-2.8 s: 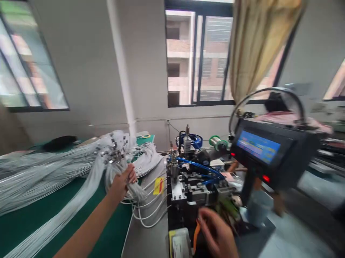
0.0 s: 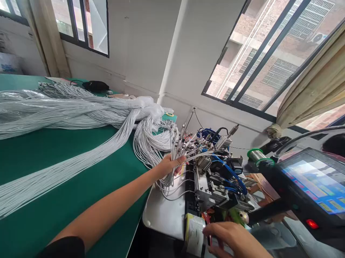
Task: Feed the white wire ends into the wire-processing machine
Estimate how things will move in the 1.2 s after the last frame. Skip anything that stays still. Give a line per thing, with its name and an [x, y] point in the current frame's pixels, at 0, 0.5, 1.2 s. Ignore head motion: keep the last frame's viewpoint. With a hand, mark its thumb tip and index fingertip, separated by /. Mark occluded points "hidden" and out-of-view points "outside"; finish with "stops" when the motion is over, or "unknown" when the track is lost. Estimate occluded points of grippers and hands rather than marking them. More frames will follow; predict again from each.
left hand: [186, 157]/[185, 165] [185, 160]/[181, 169] [174, 164]/[168, 169]
right hand: [212, 248]/[203, 240] [174, 217]/[171, 222] [179, 220]/[175, 219]

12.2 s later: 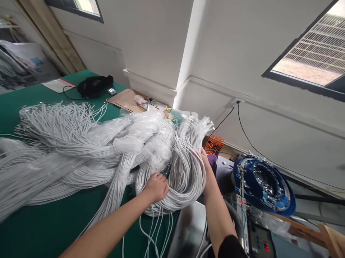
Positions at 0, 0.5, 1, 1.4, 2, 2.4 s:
looped bundle of white cables with metal connectors: [181, 176] [181, 179] [180, 175] [177, 177] [176, 169] [176, 170]
left hand: [167, 185]/[166, 186] [168, 184]/[166, 186] [167, 184]/[165, 186] [167, 184]/[165, 186] [172, 172]/[170, 174] [172, 172]/[171, 174]

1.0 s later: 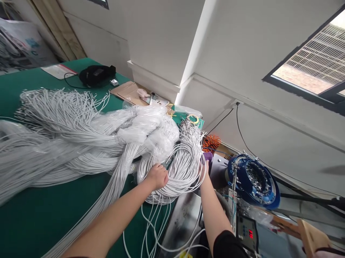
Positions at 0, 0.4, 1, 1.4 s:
left hand: [167, 176]/[165, 177] [167, 176]/[165, 177] [172, 165]/[170, 167] [172, 165]/[170, 167]

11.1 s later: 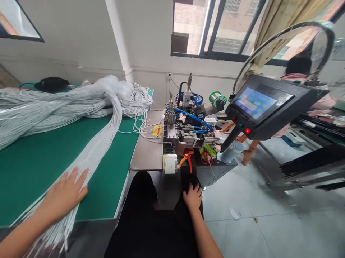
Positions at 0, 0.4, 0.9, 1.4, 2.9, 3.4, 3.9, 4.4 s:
long bundle of white wires with stripped ends: [92, 157] [84, 163] [91, 167] [79, 163] stops
small bunch of white wires with stripped ends: hidden hidden hidden [134, 157] [148, 146] [153, 148] stops
right hand: [187, 193]/[191, 184] [177, 200]/[173, 198] [119, 155]/[116, 160] [127, 155]/[130, 155] [168, 146]/[168, 148] [175, 146]/[173, 148] [174, 151]/[173, 152] [176, 150]/[174, 151]

